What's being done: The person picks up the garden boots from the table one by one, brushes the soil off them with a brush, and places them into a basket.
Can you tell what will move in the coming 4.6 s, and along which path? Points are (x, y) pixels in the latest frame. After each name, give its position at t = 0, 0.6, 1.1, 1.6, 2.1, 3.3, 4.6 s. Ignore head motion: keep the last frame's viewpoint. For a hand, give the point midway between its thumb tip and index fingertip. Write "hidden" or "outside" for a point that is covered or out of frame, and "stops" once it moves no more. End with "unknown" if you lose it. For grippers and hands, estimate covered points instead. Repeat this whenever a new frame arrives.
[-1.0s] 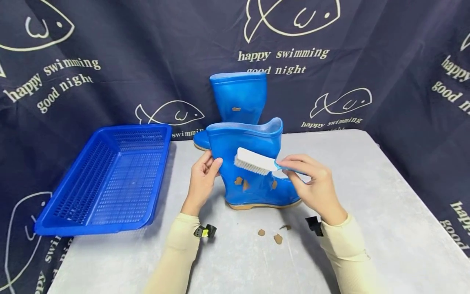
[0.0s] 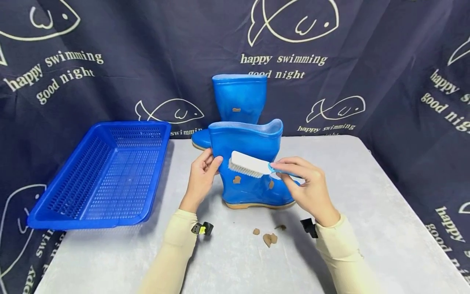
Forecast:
white scrub brush with blue handle: (258, 167) (257, 180) (266, 183) (259, 185) (259, 178) (255, 194) (260, 179)
right hand: (281, 170) (278, 185) (286, 187) (278, 188) (280, 184) (275, 195) (279, 184)

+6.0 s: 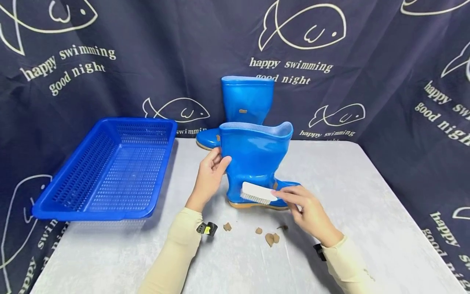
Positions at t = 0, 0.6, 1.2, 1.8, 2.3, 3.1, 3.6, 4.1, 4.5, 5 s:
white scrub brush with blue handle: (267, 194) (302, 186) (298, 192) (302, 184) (301, 200) (299, 198) (297, 192) (295, 190) (295, 208) (300, 192)
right hand: (287, 197) (322, 195) (318, 199) (321, 192) (320, 204) (318, 204) (315, 201) (314, 199) (315, 214) (318, 200)

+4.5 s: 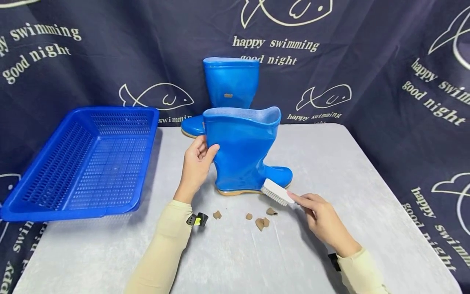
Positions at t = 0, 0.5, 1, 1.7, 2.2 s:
blue rubber boot: (242, 153) (243, 154) (248, 157) (258, 150) (184, 101)
white scrub brush with blue handle: (283, 195) (288, 179) (306, 185) (324, 177) (313, 180)
left hand: (220, 140) (221, 141) (231, 129) (250, 104) (164, 19)
right hand: (303, 200) (306, 187) (325, 196) (344, 188) (331, 188)

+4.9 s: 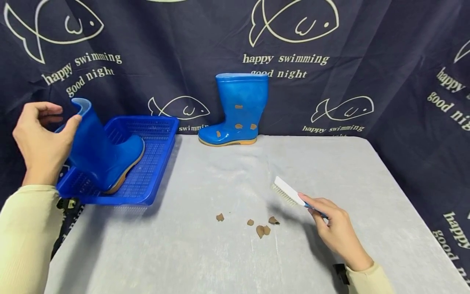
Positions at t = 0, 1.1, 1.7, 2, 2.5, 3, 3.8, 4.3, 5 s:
blue rubber boot: (240, 112) (240, 112) (240, 112) (243, 113) (243, 116) (241, 121) (250, 158) stops
white scrub brush with blue handle: (295, 195) (288, 180) (281, 178) (288, 178) (287, 178) (292, 176) (284, 173) (276, 168) (277, 144)
left hand: (71, 108) (190, 72) (222, 75) (228, 86) (232, 94) (232, 93) (240, 128) (237, 133) (237, 128)
right hand: (312, 204) (304, 188) (295, 186) (303, 188) (303, 188) (307, 185) (301, 183) (293, 176) (293, 151)

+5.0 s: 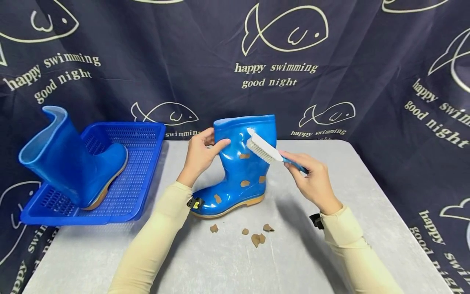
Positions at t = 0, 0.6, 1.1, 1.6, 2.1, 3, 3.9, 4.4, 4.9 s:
white scrub brush with blue handle: (272, 153) (269, 149) (265, 162) (265, 151) (267, 158) (267, 171) (267, 179) (268, 194) (277, 176)
right hand: (288, 159) (286, 154) (282, 165) (281, 157) (282, 162) (284, 175) (283, 184) (286, 195) (292, 181)

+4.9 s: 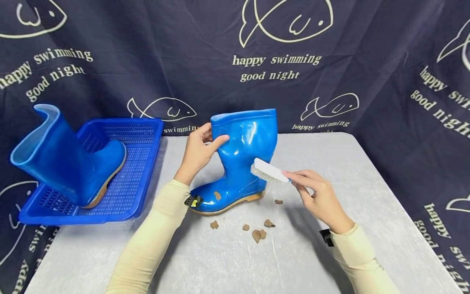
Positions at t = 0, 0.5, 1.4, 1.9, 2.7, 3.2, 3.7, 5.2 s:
white scrub brush with blue handle: (278, 174) (280, 186) (285, 187) (282, 181) (284, 184) (291, 184) (284, 198) (228, 189)
right hand: (294, 179) (298, 191) (302, 192) (301, 187) (302, 192) (308, 193) (303, 205) (242, 193)

